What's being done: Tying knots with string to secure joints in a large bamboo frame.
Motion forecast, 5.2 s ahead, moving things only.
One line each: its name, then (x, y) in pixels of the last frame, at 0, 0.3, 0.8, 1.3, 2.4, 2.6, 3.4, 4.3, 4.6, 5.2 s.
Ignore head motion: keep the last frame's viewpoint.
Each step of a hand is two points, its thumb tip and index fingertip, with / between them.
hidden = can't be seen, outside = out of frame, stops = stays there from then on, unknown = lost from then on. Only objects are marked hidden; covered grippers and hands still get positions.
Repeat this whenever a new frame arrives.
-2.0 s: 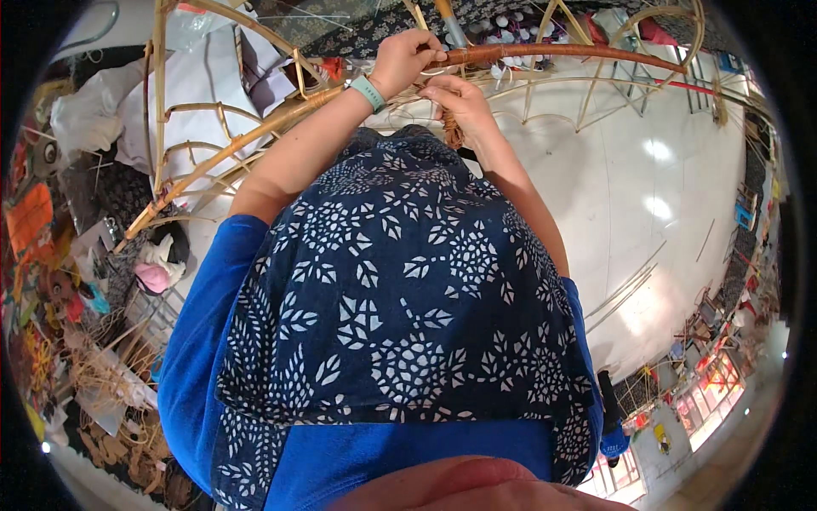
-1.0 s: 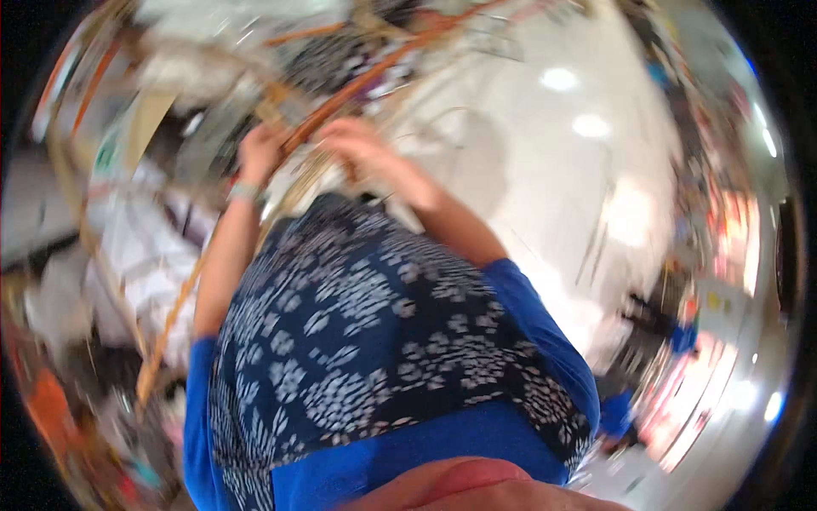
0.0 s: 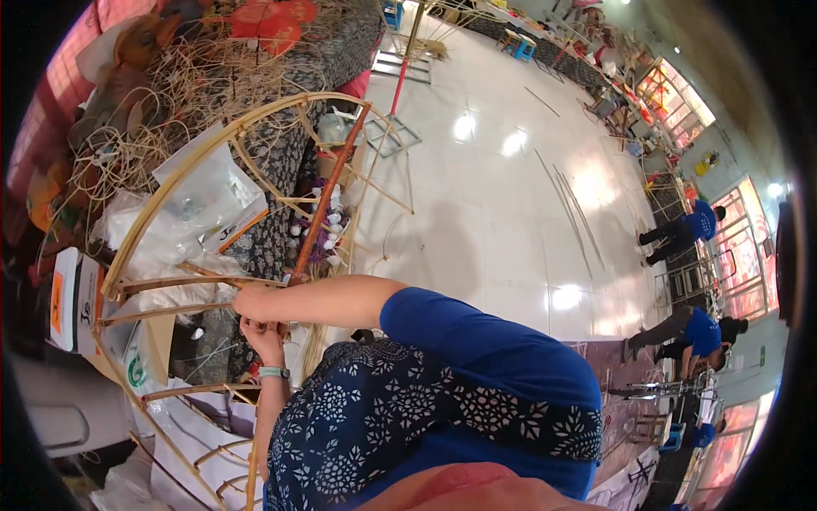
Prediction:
bundle of brown string: hidden hidden hidden hidden hidden hidden (462, 318) (542, 361) (551, 367) (569, 380)
left hand: (273, 314)/(248, 309) (271, 315)/(259, 308) (270, 320)/(268, 326) (273, 321)/(269, 327) (269, 322)/(266, 322) (269, 318)/(266, 322) (263, 316)/(260, 317) stops
right hand: (254, 313)/(253, 309) (256, 302)/(252, 299) (274, 305)/(270, 304) (290, 298)/(287, 298) (254, 310)/(245, 306) (268, 304)/(268, 299) (456, 309)/(461, 311) (548, 349)/(545, 356) (557, 354)/(554, 361) (576, 367)/(573, 373)

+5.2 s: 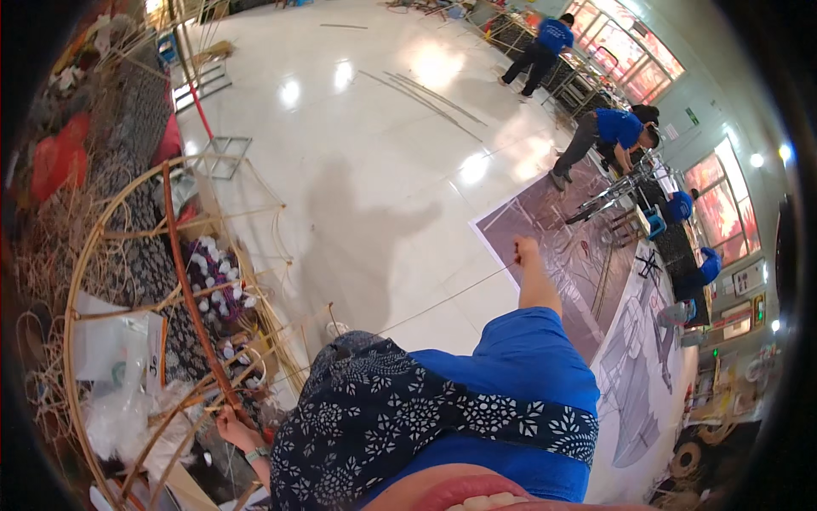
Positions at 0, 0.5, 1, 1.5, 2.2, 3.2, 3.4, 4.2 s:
bundle of brown string: (518, 252) (413, 302) (270, 360) (267, 394) (444, 270) (259, 388) (264, 383) (279, 377)
left hand: (223, 407)/(227, 412) (231, 400)/(237, 405) (232, 398)/(236, 406) (235, 398)/(239, 405) (231, 398)/(236, 401) (227, 397)/(231, 400) (228, 398)/(231, 399) (244, 403)/(236, 400)
right hand: (515, 237)/(517, 244) (506, 234)/(506, 235) (275, 374)/(275, 367) (240, 397)/(241, 403) (437, 279)/(435, 269) (234, 390)/(227, 390) (238, 386)/(233, 385) (259, 385)/(264, 388)

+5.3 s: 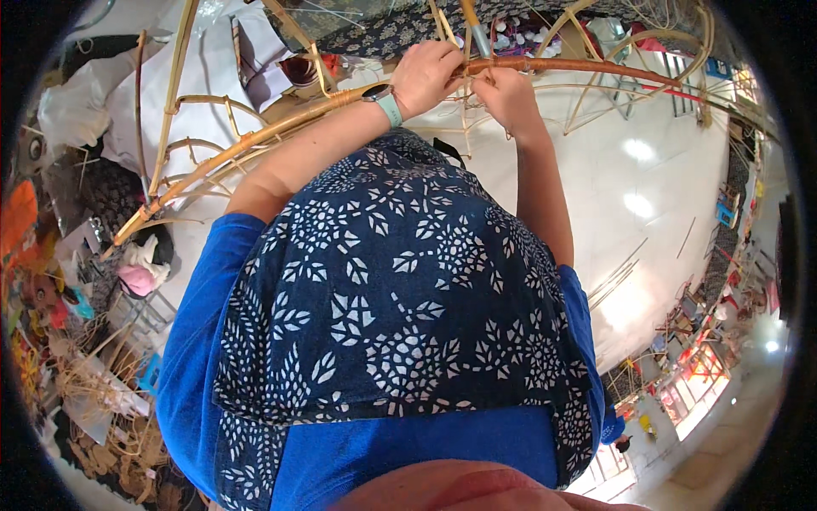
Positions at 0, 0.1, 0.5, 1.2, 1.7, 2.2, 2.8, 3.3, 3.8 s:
bundle of brown string: (500, 107) (503, 102) (533, 140) (518, 131) (532, 146) (574, 176) (526, 123) (527, 118) (530, 103)
left hand: (462, 78)/(463, 62) (468, 79)/(469, 65) (475, 86)/(475, 79) (472, 90)/(470, 82) (477, 88)/(475, 82) (475, 91)/(481, 90) (477, 91)/(480, 89) (474, 88)/(480, 87) (493, 95)/(492, 88)
right hand: (473, 83)/(480, 84) (473, 83)/(482, 83) (516, 117)/(516, 118) (495, 95)/(495, 97) (508, 132)/(509, 129) (551, 157)/(550, 158) (500, 105)/(499, 103) (503, 107)/(506, 106) (509, 98)/(513, 95)

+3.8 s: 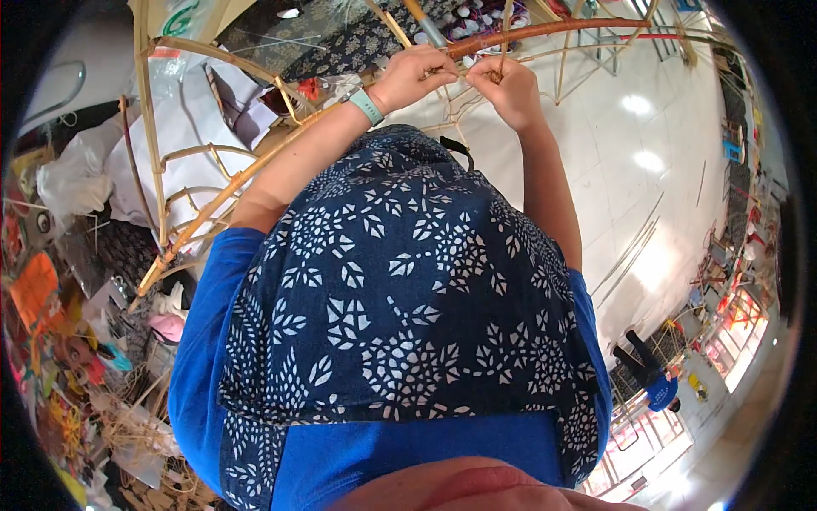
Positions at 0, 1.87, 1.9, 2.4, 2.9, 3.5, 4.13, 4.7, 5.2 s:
bundle of brown string: (494, 79) (485, 135) (476, 128) (468, 120) (504, 166) (526, 162) (523, 109) (524, 112) (510, 96)
left hand: (454, 81)/(452, 75) (460, 75)/(460, 72) (459, 74)/(459, 70) (454, 68)/(457, 64) (462, 77)/(461, 72) (464, 80)/(463, 76) (488, 93)/(486, 85) (483, 79)/(481, 75) (483, 79)/(483, 72)
right hand: (472, 80)/(475, 76) (490, 107)/(490, 98) (476, 94)/(477, 85) (462, 82)/(460, 80) (495, 123)/(487, 124) (516, 121)/(511, 120) (501, 97)/(502, 92) (502, 90)/(510, 85) (492, 80)/(498, 78)

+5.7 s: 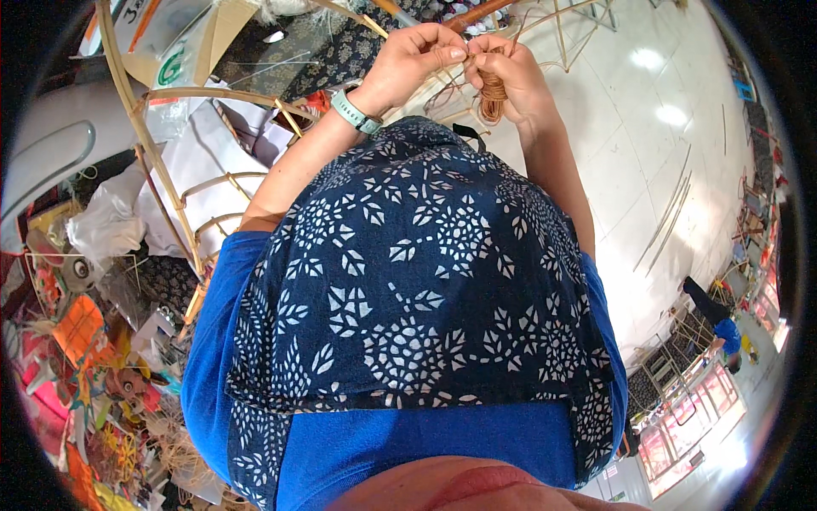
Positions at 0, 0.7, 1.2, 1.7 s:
bundle of brown string: (492, 96) (499, 61) (492, 57) (488, 88)

